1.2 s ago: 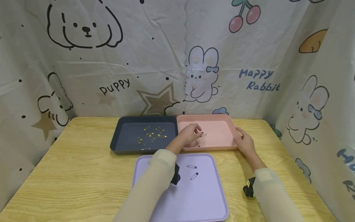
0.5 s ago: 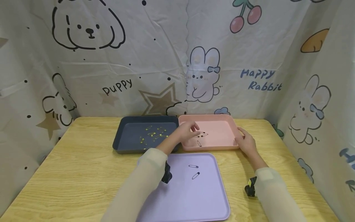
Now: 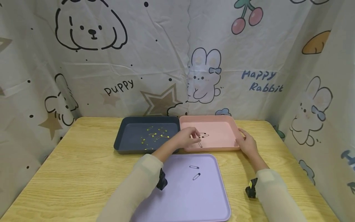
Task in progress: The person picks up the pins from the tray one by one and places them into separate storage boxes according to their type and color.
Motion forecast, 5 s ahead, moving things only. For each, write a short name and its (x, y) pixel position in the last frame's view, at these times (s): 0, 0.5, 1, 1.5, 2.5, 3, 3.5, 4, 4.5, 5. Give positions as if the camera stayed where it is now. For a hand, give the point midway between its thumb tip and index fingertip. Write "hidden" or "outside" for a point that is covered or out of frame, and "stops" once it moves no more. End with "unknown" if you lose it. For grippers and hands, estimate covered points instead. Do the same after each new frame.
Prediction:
black safety pin: (194, 167) (194, 167) (194, 167) (195, 167) (195, 169) (194, 169) (191, 164) (190, 144) (187, 131) (187, 127)
left hand: (199, 138) (195, 145) (193, 157) (191, 165) (190, 166) (189, 167) (187, 161) (185, 144) (181, 132) (183, 129)

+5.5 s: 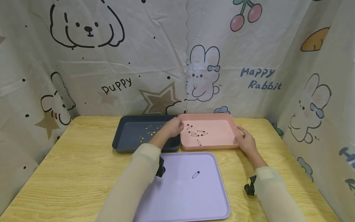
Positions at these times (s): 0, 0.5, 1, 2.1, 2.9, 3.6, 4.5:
black safety pin: (186, 125) (186, 131) stops
left hand: (181, 127) (182, 126) (181, 126) (181, 135) (182, 149) (189, 171) (190, 174)

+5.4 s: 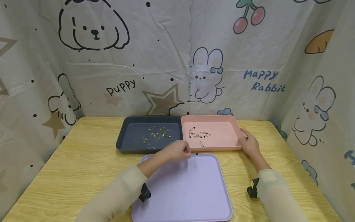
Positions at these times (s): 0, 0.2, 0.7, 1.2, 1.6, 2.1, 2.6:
black safety pin: (194, 154) (194, 146) (197, 133) (197, 134) (195, 134) (193, 139) (193, 139)
left hand: (187, 154) (188, 147) (189, 136) (190, 135) (189, 135) (190, 133) (189, 130)

